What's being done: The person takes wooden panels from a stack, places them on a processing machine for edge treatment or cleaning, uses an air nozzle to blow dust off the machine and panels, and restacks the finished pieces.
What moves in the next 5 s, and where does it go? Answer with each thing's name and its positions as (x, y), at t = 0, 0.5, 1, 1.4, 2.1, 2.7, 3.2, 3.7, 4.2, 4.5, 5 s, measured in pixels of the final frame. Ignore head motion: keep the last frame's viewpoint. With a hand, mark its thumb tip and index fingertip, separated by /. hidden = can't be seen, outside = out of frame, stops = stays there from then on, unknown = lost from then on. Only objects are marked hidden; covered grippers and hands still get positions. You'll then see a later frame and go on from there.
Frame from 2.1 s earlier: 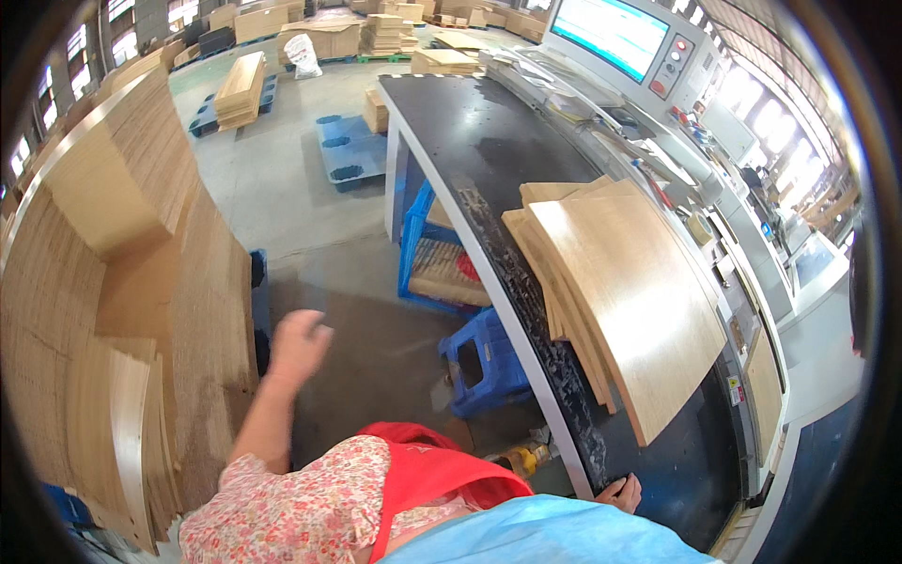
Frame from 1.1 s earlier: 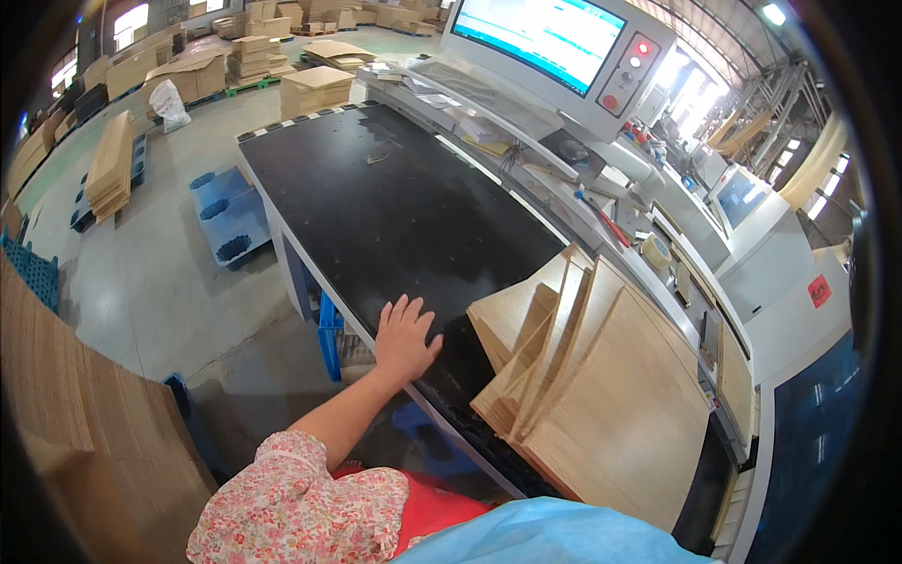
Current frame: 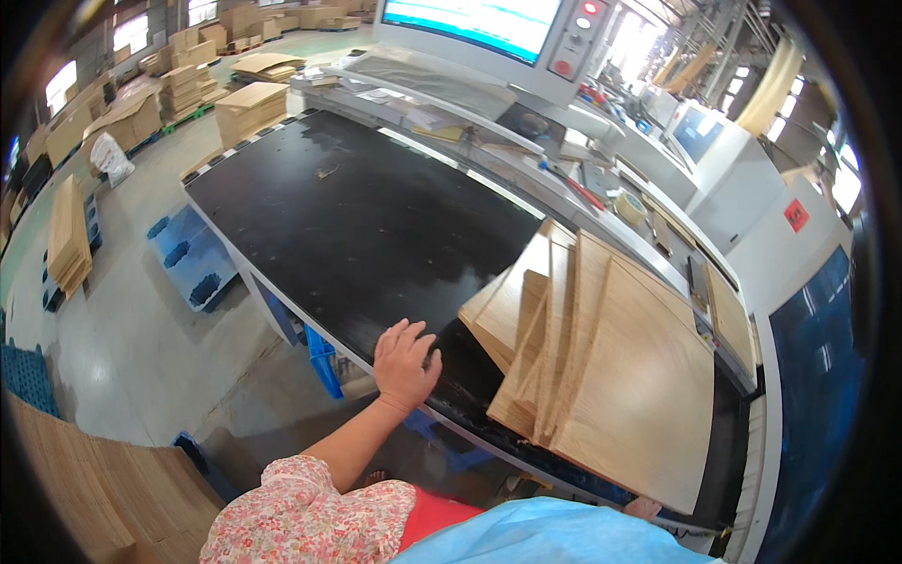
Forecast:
left hand: (433, 353)/(431, 339) (372, 413)/(357, 393) (479, 505)/(478, 492) (531, 542)/(529, 533) outside outside outside outside outside outside outside

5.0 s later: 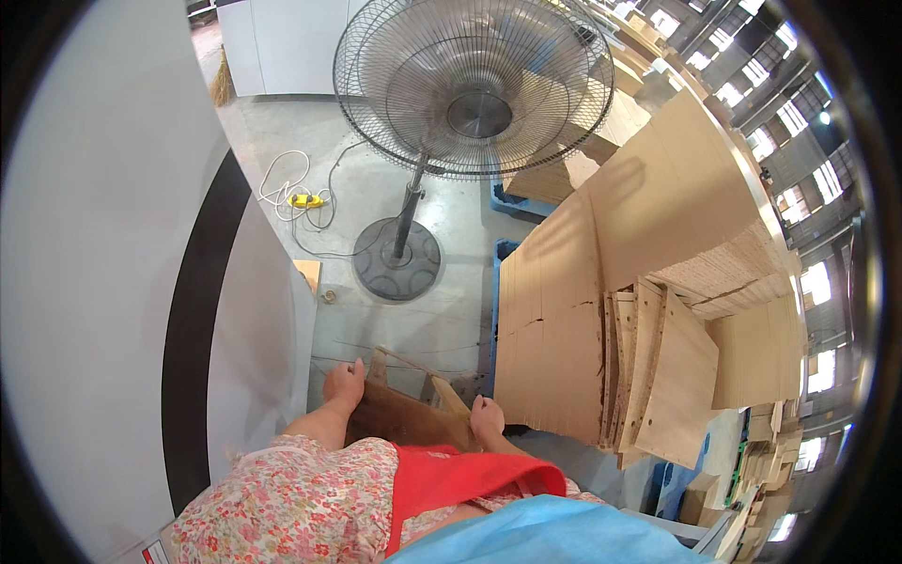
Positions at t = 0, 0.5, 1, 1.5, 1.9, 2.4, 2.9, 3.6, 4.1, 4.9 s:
small wooden stool: (409, 417) (408, 410) (408, 410) (408, 409) (408, 411) (408, 414) (408, 418) (403, 426) (400, 426) (433, 457)
left hand: (358, 361)/(352, 373) (354, 369)/(348, 379) (351, 370)/(346, 380) (351, 367)/(345, 375) (351, 363)/(345, 372) (352, 362)/(346, 372) (353, 362)/(347, 371) (347, 364)/(340, 371) (343, 347)/(338, 353) (488, 507)/(500, 498)
right hand: (478, 395)/(479, 407) (472, 407)/(475, 407) (470, 407)/(473, 406) (470, 401)/(473, 405) (471, 399)/(472, 405) (472, 399)/(476, 402) (472, 399)/(475, 405) (471, 398)/(476, 400) (470, 404)/(481, 398) outside

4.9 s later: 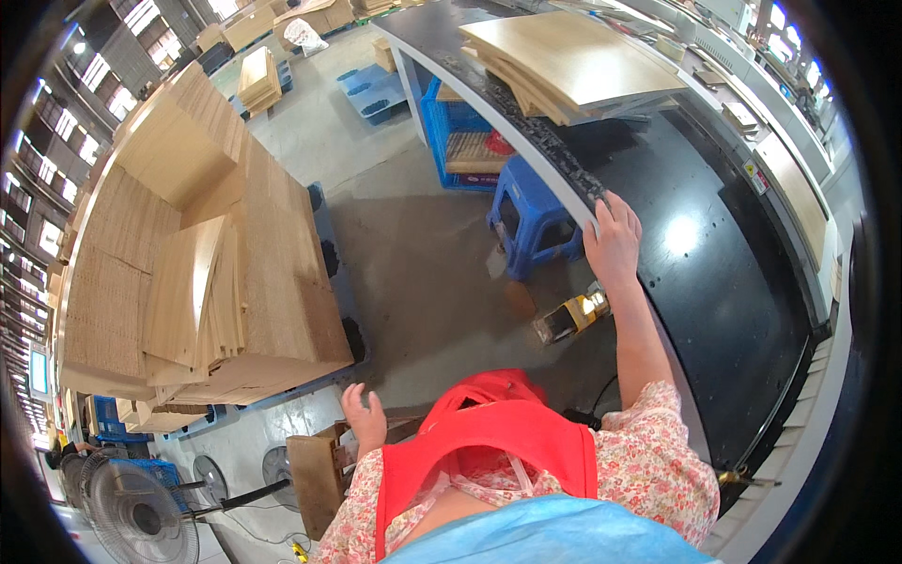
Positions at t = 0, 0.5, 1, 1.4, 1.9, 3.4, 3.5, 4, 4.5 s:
left hand: (370, 399)/(358, 392) (416, 423)/(412, 427) (434, 377)/(434, 380) (422, 414)/(421, 421) (423, 390)/(421, 392) stops
right hand: (590, 224)/(598, 204) (599, 243)/(606, 223) (619, 226)/(622, 212) (628, 219)/(630, 210) (627, 223)/(631, 214) (625, 224)/(633, 221) stops

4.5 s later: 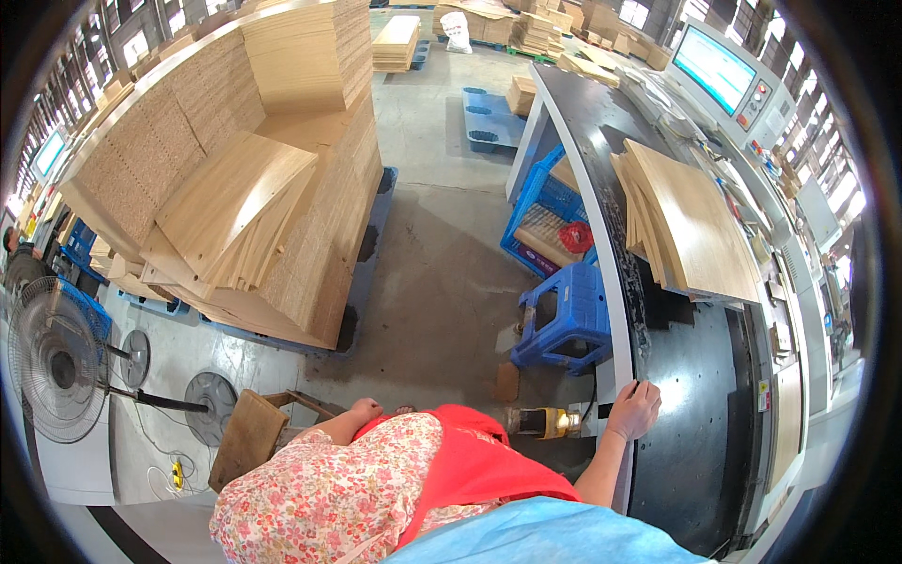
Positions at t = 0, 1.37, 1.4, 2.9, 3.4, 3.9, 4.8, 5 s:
light wooden panel with drilled holes: hidden hidden hidden hidden hidden (725, 449) (691, 439) (661, 438)
left hand: (384, 410)/(380, 410) (380, 412)/(377, 412) (380, 412)/(377, 412) (379, 412)/(377, 413) (381, 412)/(378, 411) (374, 411)/(372, 409) (604, 439)/(597, 442) (626, 437)/(621, 443)

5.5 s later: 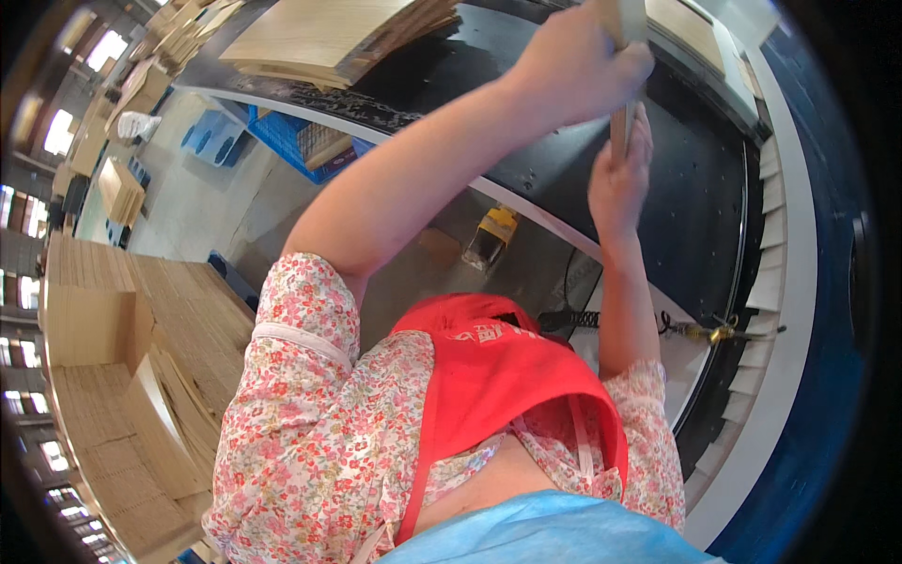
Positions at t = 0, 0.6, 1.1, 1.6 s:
light wooden panel with drilled holes: (623, 63) (637, 75) (681, 137) (682, 119)
left hand: (634, 59)/(618, 45) (663, 73)/(643, 45) (579, 150)/(621, 167) (604, 157)/(648, 166)
right hand: (605, 151)/(627, 117) (620, 185)/(559, 163) (769, 178)/(767, 175) (810, 236)/(811, 219)

